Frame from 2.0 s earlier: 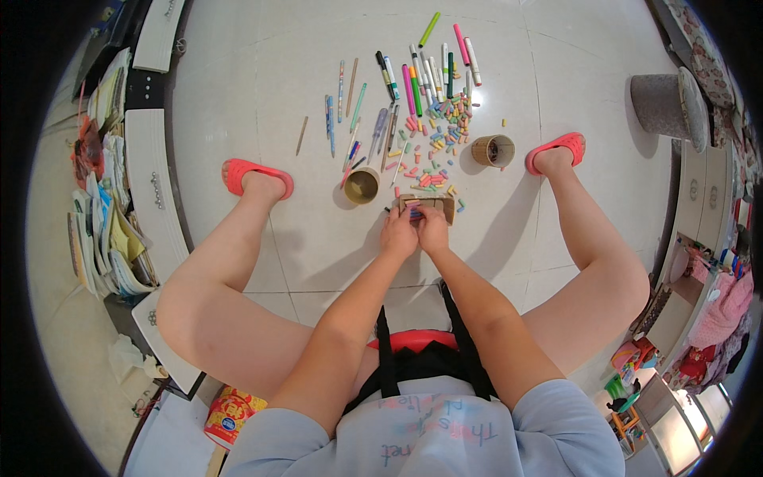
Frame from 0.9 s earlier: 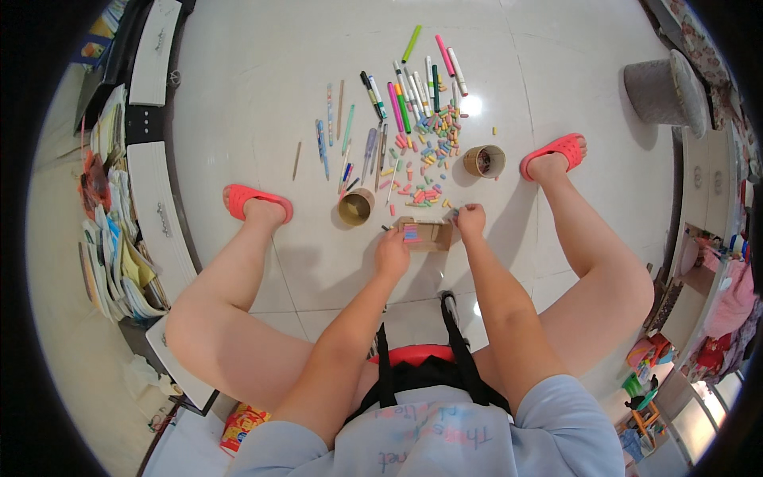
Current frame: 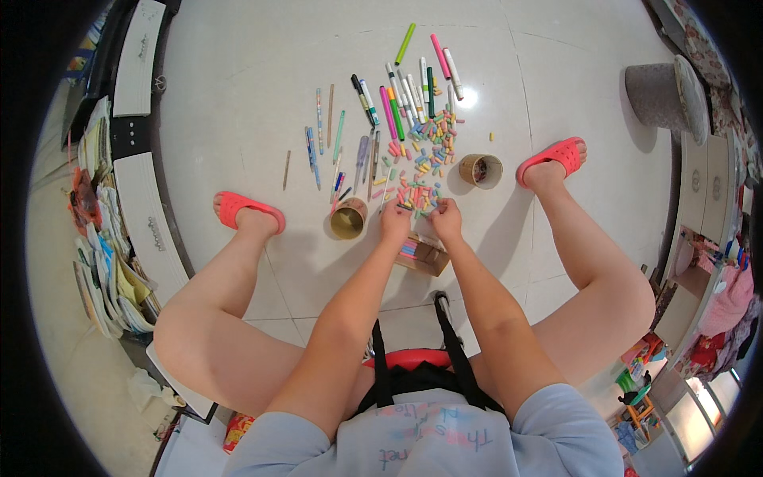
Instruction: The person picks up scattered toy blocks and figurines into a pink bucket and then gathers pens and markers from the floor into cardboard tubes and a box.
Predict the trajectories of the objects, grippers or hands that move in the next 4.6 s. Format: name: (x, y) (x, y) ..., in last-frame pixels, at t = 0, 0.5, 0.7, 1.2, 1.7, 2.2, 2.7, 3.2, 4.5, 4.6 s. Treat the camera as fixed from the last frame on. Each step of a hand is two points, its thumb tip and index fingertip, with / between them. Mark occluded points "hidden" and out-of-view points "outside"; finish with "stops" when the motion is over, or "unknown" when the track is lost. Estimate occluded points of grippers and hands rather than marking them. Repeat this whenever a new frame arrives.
small brown cardboard box: (423, 255) (412, 258) (413, 253) (409, 228) (409, 228) (409, 228) (409, 228) (411, 228) (417, 222) (417, 224)
handful of pastel chalk pieces: hidden hidden hidden hidden hidden hidden (393, 155) (392, 170) (387, 215) (387, 217)
yellow chalk piece: hidden hidden hidden hidden hidden hidden (428, 169) (415, 223) (406, 211) (406, 213)
left hand: (409, 214)/(401, 201) (389, 235)/(388, 229) (393, 228)/(392, 222) (389, 174)/(387, 170) (394, 148)/(384, 148) (393, 152)/(388, 149) (392, 155)/(393, 153) (391, 171)/(388, 168) (392, 213)/(388, 211) (392, 214)/(387, 213)
right hand: (437, 211)/(438, 201) (420, 256)/(425, 245) (432, 244)/(429, 238) (418, 196)/(420, 193) (404, 157)/(406, 153) (403, 162)/(405, 159) (423, 172)/(428, 164) (412, 222)/(413, 221) (408, 222)/(410, 215) (407, 220)/(409, 213)

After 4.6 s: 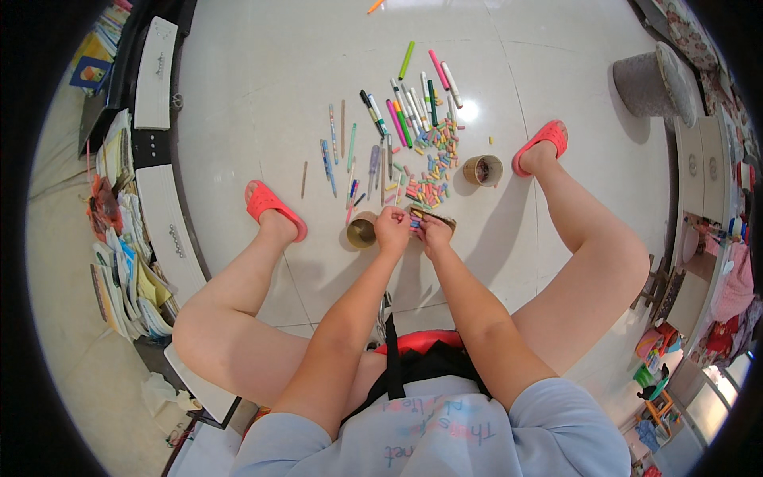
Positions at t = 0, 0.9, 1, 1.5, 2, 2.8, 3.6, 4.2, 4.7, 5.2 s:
left hand: (407, 216)/(402, 214) (406, 215)/(401, 214) (401, 217)/(397, 216) (401, 217)/(397, 215) (404, 214)/(399, 212) (414, 222)/(409, 222) (405, 226)/(403, 224) (406, 225)/(403, 220) (401, 223)/(399, 220) (408, 172)/(406, 167)
right hand: (421, 223)/(422, 216) (431, 222)/(425, 221) (426, 224)/(422, 224) (410, 229)/(418, 225) (419, 230)/(421, 228) (419, 222)/(416, 220) (420, 219)/(421, 217) (418, 220)/(417, 221) (427, 217)/(427, 220) (430, 137)/(439, 132)

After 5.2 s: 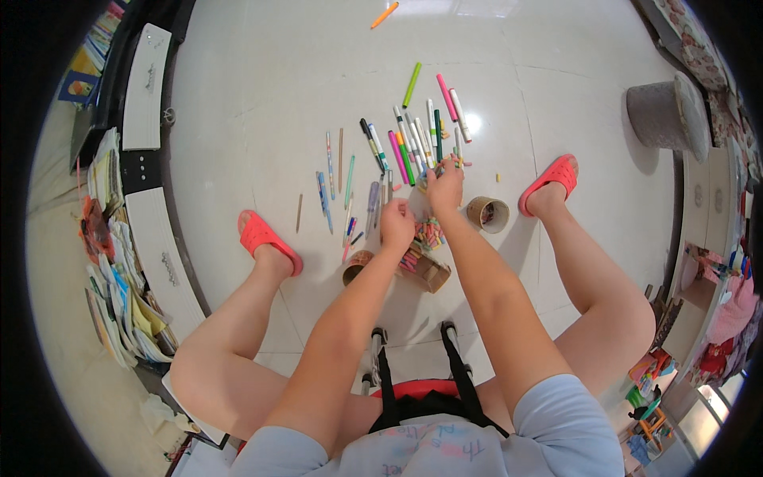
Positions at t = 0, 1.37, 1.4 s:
left hand: (409, 209)/(407, 203) (415, 180)/(417, 174) (415, 180)/(417, 174)
right hand: (433, 171)/(444, 166) (434, 195)/(434, 189) (434, 196)/(434, 190)

